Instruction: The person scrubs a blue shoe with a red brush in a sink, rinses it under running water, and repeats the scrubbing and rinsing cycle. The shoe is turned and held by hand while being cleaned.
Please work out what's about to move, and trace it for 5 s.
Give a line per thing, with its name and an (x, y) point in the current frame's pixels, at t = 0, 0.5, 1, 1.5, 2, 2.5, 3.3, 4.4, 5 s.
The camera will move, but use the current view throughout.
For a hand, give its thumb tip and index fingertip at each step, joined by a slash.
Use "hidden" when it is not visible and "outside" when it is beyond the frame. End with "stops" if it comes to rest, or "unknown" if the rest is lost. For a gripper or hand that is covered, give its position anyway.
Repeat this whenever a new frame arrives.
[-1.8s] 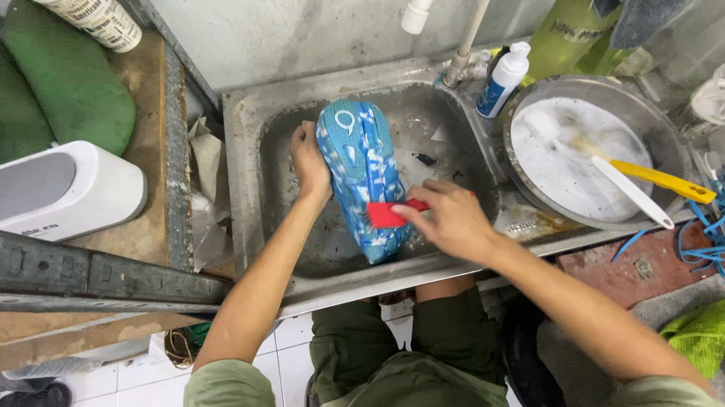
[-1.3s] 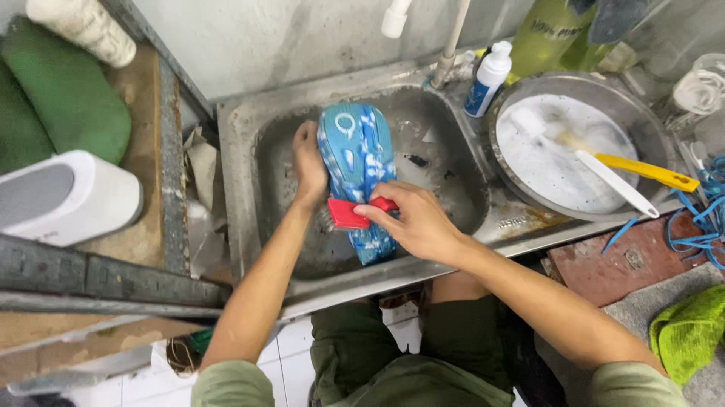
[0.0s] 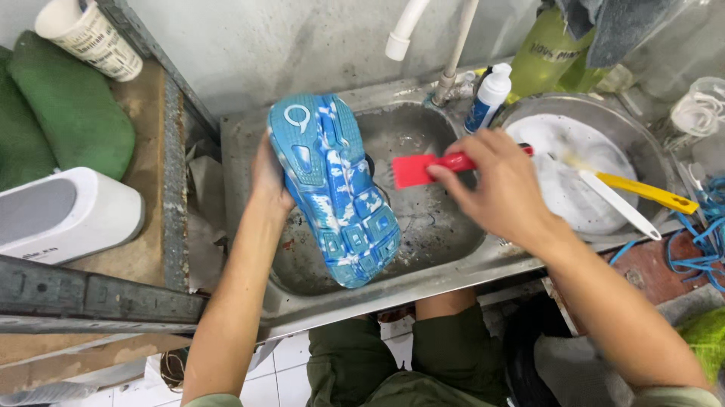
blue and white shoe: (334, 188) (338, 189) (339, 187) (334, 187) (339, 188) (341, 186) (339, 176) (353, 199) (349, 201)
red scrub brush: (442, 165) (429, 157) (432, 177) (400, 219) (396, 224) (394, 222) (560, 162) (424, 185) (389, 198)
left hand: (281, 114)/(306, 121) (284, 116)/(302, 122) (285, 124)/(298, 128) (278, 120)/(295, 123) (276, 117)/(292, 119) (279, 120)/(296, 124) (279, 94)/(313, 101) (317, 132)/(333, 135) (308, 137)/(320, 143)
right hand: (432, 169)/(450, 160) (415, 160)/(430, 154) (421, 182)/(431, 175) (395, 226)/(397, 217) (390, 229)/(394, 224) (386, 227)/(391, 219) (564, 172)/(561, 156) (421, 191)/(426, 178) (392, 197)/(405, 197)

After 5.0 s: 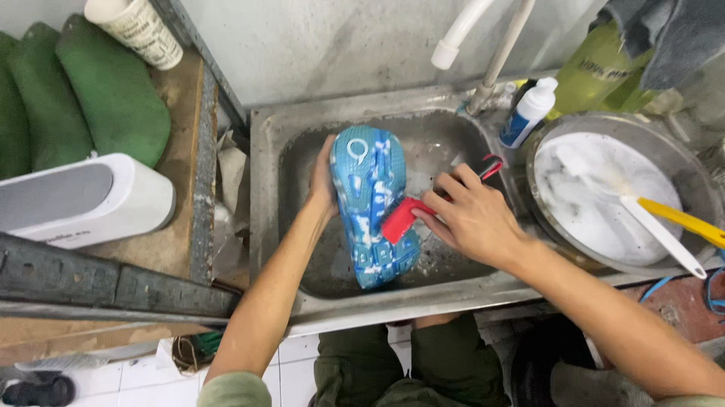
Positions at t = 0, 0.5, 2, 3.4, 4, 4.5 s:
blue and white shoe: (373, 205) (373, 199) (374, 209) (364, 155) (406, 109) (414, 109)
red scrub brush: (419, 208) (410, 224) (522, 114) (463, 110) (520, 76) (510, 80)
left hand: (337, 137)/(349, 143) (337, 132)/(346, 134) (342, 138)/(353, 140) (319, 83)/(331, 85) (358, 48)/(362, 49) (366, 49)/(373, 52)
right hand: (422, 207)/(437, 209) (407, 226)/(422, 226) (538, 109)/(537, 132) (480, 125)/(485, 125) (508, 89)/(498, 87) (499, 85)/(490, 91)

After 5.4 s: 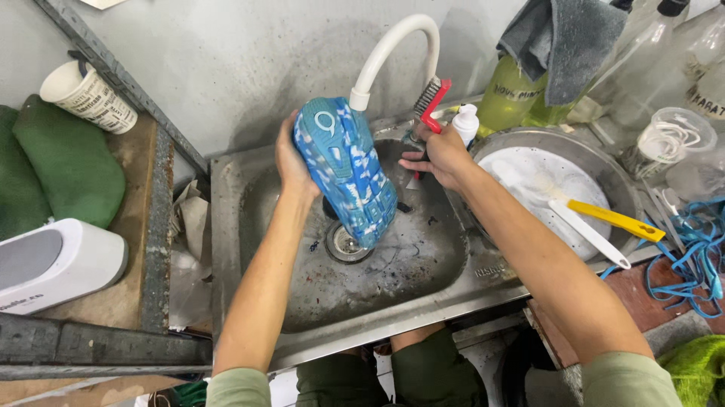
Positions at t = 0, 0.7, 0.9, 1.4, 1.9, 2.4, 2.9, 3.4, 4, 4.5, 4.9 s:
blue and white shoe: (346, 171) (343, 179) (346, 180) (328, 213) (338, 236) (336, 238) (336, 243) (346, 240) (343, 237) (346, 237) (333, 234)
red scrub brush: (431, 118) (443, 99) (439, 98) (432, 108) (540, 181) (509, 157) (353, 220) (362, 201) (353, 243) (363, 186) (392, 185)
tap handle: hidden (449, 121) (445, 122) (436, 124) (426, 126) stops
left hand: (307, 113)/(314, 117) (305, 122)/(308, 120) (311, 122)/(316, 119) (290, 143)/(304, 149) (308, 171)/(313, 179) (298, 175)/(311, 180) (300, 179)/(311, 176) (309, 174)/(318, 173) (309, 175)/(318, 179) (309, 176)/(317, 182) (293, 172)/(311, 176)
right hand: (420, 127)/(422, 127) (428, 107)/(428, 108) (427, 104)/(427, 107) (419, 110)/(418, 115) (547, 188)/(546, 176) (508, 168)/(502, 137) (351, 223)/(360, 225) (367, 204)/(374, 201) (359, 254)/(358, 249) (370, 192)/(380, 188) (383, 197)/(395, 184)

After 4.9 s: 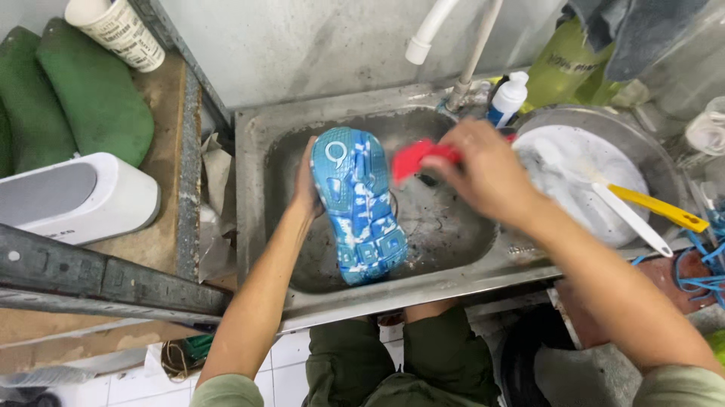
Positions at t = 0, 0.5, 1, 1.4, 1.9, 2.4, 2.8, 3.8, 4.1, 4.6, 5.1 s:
red scrub brush: (436, 154) (449, 119) (444, 132) (436, 131) (444, 114) (473, 90) (480, 81) (471, 95) (472, 93) (495, 69) (500, 76)
left hand: (322, 135)/(338, 142) (326, 135)/(343, 145) (320, 141)/(336, 149) (322, 145)/(335, 153) (319, 148)/(332, 155) (317, 139)/(329, 144) stops
right hand: (425, 165)/(440, 153) (462, 126)/(465, 109) (460, 127)/(467, 118) (437, 145)/(439, 142) (442, 119)/(439, 125) (466, 92)/(467, 93) (473, 79)/(471, 84) (462, 97)/(458, 98) (466, 98)/(463, 99) (491, 68)/(492, 71) (497, 71)/(492, 72)

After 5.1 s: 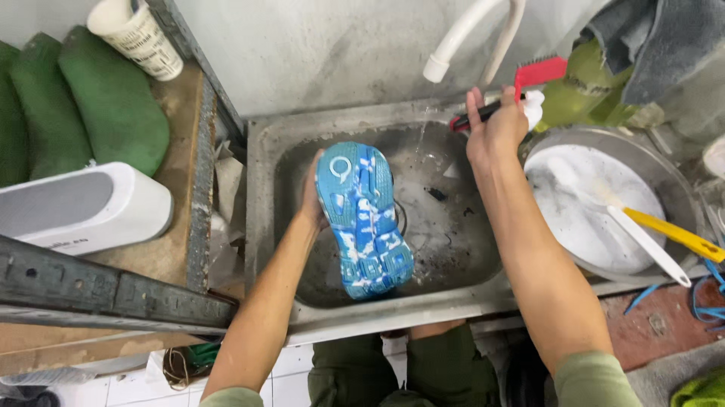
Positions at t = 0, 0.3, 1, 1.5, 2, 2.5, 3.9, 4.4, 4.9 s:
blue and white shoe: (362, 218) (363, 221) (360, 201) (359, 207) (360, 211) (368, 213) (367, 211) (362, 212) (368, 213)
red scrub brush: (515, 93) (515, 83) (447, 194) (582, 169) (591, 176) (565, 157) (436, 246) (432, 245) (450, 234)
left hand: (331, 149)/(345, 156) (334, 153)/(346, 161) (325, 116)/(343, 120) (324, 131)/(334, 140) (334, 106)/(343, 132) (315, 82)/(373, 112) (305, 104)/(323, 159) (294, 109)/(321, 156) (299, 106)/(337, 137)
right hand: (513, 88)/(508, 88) (513, 81)/(509, 83) (441, 204)/(447, 190) (588, 180)/(596, 166) (601, 186)/(602, 169) (569, 165)/(570, 146) (436, 257)/(449, 247) (434, 249)/(437, 243) (452, 241)/(461, 232)

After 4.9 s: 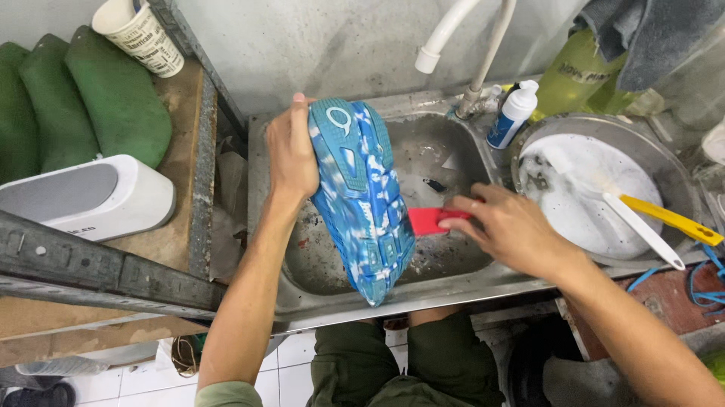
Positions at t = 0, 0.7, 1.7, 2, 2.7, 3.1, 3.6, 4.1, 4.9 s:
blue and white shoe: (361, 198) (359, 199) (372, 201) (367, 198) (370, 194) (370, 196) (374, 199) (373, 197) (383, 201)
red scrub brush: (443, 218) (446, 199) (449, 163) (488, 198) (576, 160) (480, 176) (435, 152) (422, 160) (463, 140)
left hand: (291, 94)/(330, 124) (288, 100)/(330, 116) (313, 94)/(358, 112) (305, 97)/(353, 118) (314, 91)/(355, 112) (311, 95)/(354, 116) (322, 92)/(370, 112) (323, 92)/(366, 118) (344, 97)/(386, 109)
right hand: (445, 225)/(454, 217) (443, 208)/(446, 192) (435, 171)/(450, 155) (470, 208)/(486, 196) (566, 172)/(580, 153) (463, 184)/(472, 161) (404, 149)/(431, 148) (408, 130)/(406, 146) (456, 101)/(443, 105)

